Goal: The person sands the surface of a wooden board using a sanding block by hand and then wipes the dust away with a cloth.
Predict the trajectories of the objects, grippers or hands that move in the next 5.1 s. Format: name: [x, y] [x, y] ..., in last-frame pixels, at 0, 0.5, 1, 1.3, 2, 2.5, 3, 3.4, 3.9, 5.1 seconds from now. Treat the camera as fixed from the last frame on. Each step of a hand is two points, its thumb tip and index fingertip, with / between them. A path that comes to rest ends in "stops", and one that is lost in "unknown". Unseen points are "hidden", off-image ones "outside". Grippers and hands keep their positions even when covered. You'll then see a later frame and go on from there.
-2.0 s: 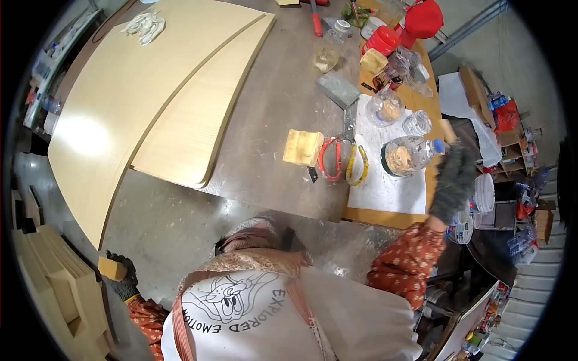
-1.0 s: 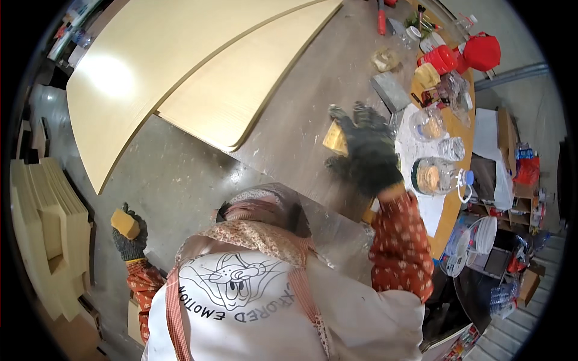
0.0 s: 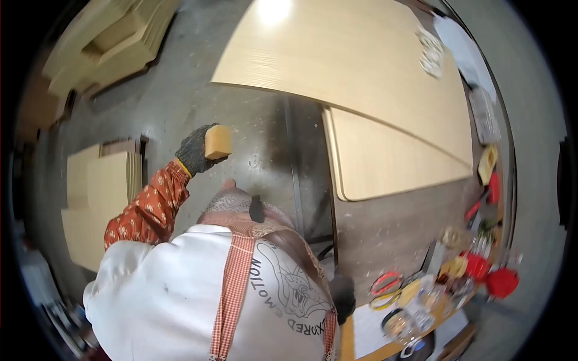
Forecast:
tan sanding sponge block: [218, 142] [250, 138] [290, 141] [279, 134] [293, 137] [276, 131] [300, 143] [288, 146] [280, 137] [223, 104]
black scraper blade: hidden hidden [210, 87] [198, 55] [221, 42] [235, 34] [250, 47] [235, 67] [218, 94] [329, 14]
left hand: [222, 156]/[224, 136] [247, 121]/[256, 101] [288, 109]/[300, 107] [274, 92]/[286, 117] [288, 103]/[298, 101] [273, 88]/[282, 117] [294, 118]/[305, 110] [288, 113]/[298, 108] [277, 94]/[289, 90] [215, 83]/[228, 90]
right hand: [336, 283]/[344, 283] [328, 144]/[337, 114] [230, 75]/[226, 75] [212, 52]/[205, 56] [254, 51]/[260, 50] [250, 24]/[238, 28] [268, 59]/[254, 51] [280, 96]/[264, 87] [225, 82]/[222, 83] [325, 21]/[329, 15]

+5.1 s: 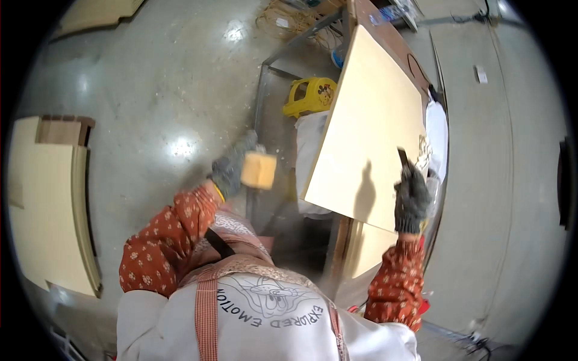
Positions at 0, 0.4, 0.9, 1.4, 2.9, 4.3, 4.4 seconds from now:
tan sanding sponge block: [258, 171] [315, 62] [198, 157] [261, 258] [318, 270] [344, 328] [345, 328]
black scraper blade: [404, 160] [356, 272] [349, 295] [349, 307] stops
left hand: [256, 141]/[265, 152] [313, 45]/[312, 41] [205, 143]/[210, 142] [273, 242]/[279, 234] [308, 282]/[319, 268] [341, 333]/[350, 323] [343, 333]/[350, 323]
right hand: [403, 173]/[404, 162] [355, 283]/[359, 272] [337, 304]/[346, 300] [353, 329]/[363, 332] [378, 327]/[387, 327] [342, 353]/[345, 351] [342, 351]/[344, 350]

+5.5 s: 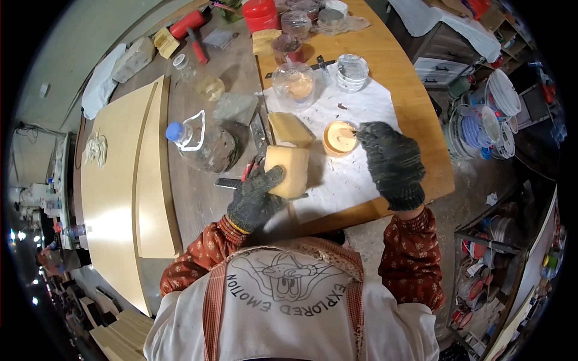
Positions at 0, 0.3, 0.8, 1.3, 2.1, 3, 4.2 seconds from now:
tan sanding sponge block: [287, 171] [289, 170] [300, 156] [310, 153] [308, 152] [297, 160] [291, 161]
narrow putty knife with beige-coated blade: [350, 134] [351, 136] [355, 137] [355, 141] [340, 150] [322, 170] [350, 136]
left hand: [279, 170]/[286, 156] [291, 180]/[285, 155] [305, 172]/[291, 145] [320, 170]/[302, 140] [318, 165]/[309, 142] [300, 176]/[293, 144] [291, 177]/[281, 151]
right hand: [367, 143]/[365, 131] [376, 147]/[369, 136] [376, 151]/[377, 140] [387, 159]/[381, 149] [376, 164]/[367, 157] [355, 202]/[358, 184] [362, 140]/[359, 133]

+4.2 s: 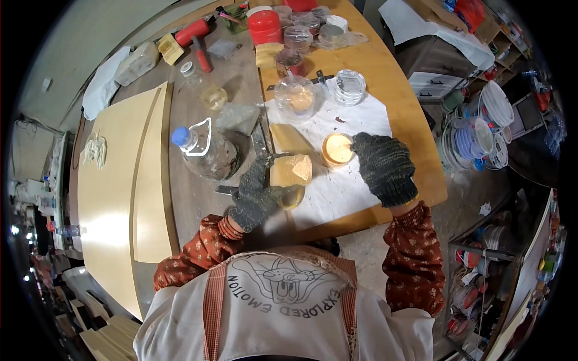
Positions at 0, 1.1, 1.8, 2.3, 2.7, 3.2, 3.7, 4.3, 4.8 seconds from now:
tan sanding sponge block: [291, 170] [289, 168] [288, 169] [306, 191] [327, 193] [328, 194] [330, 194] [333, 193] [335, 192]
left hand: [290, 186]/[281, 160] [292, 184]/[281, 157] [294, 184]/[283, 157] [303, 198]/[303, 171] [317, 188]/[331, 169] [323, 188]/[329, 160] [324, 188]/[331, 163] [327, 184]/[331, 160] [329, 184]/[333, 164]
right hand: [359, 151]/[356, 144] [349, 148]/[347, 137] [351, 144]/[350, 134] [350, 144]/[352, 141] [344, 142]/[347, 138] [344, 142]/[345, 136] [342, 147]/[336, 134] [348, 146]/[336, 131] [348, 148]/[338, 135]

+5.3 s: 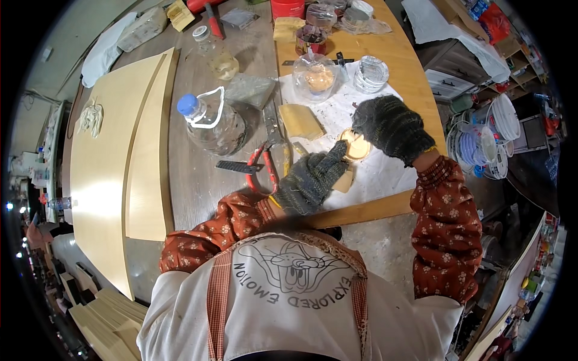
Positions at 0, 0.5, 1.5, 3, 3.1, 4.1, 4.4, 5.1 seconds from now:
tan sanding sponge block: [343, 180] [343, 180] [345, 180] [324, 154] [326, 155] [334, 151] [332, 152] [324, 143]
narrow putty knife with beige-coated blade: [356, 138] [358, 138] [361, 137] [369, 156] [366, 156] [367, 166] [366, 167] [353, 161]
left hand: [337, 174]/[347, 152] [328, 187]/[341, 154] [328, 184]/[345, 157] [328, 171]/[317, 140] [329, 170]/[318, 140] [334, 168]/[326, 138] [331, 168]/[329, 141] [327, 158]/[325, 135]
right hand: [363, 134]/[356, 118] [363, 135]/[362, 126] [373, 145]/[366, 123] [391, 174]/[389, 166] [386, 175]/[385, 168] [378, 212]/[379, 199] [375, 208]/[379, 194] [367, 204]/[370, 188]

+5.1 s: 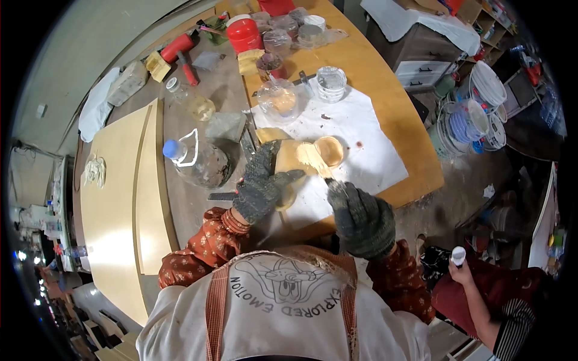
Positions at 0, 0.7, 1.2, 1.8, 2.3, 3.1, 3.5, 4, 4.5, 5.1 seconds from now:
tan sanding sponge block: [295, 158] [286, 155] [285, 161] [285, 161] [280, 156] [281, 164] [267, 163] [278, 172] [271, 175] [220, 194]
narrow putty knife with beige-coated blade: [321, 168] [308, 167] [319, 155] [306, 148] [296, 165] [310, 147] [293, 170] [293, 179] [303, 153] [344, 72]
left hand: [300, 171]/[295, 151] [291, 172]/[279, 138] [289, 177]/[281, 145] [287, 177]/[276, 147] [283, 170]/[274, 144] [284, 181]/[272, 152] [273, 177]/[267, 148] [275, 190]/[273, 161] [274, 192]/[270, 162] [230, 207]/[213, 183]
right hand: [346, 205]/[342, 189] [355, 186]/[346, 178] [353, 169]/[343, 160] [346, 165]/[336, 159] [320, 204]/[318, 193] [345, 170]/[337, 160] [325, 207]/[320, 196] [328, 186]/[321, 179] [337, 154]/[325, 155] [369, 92]/[368, 82]

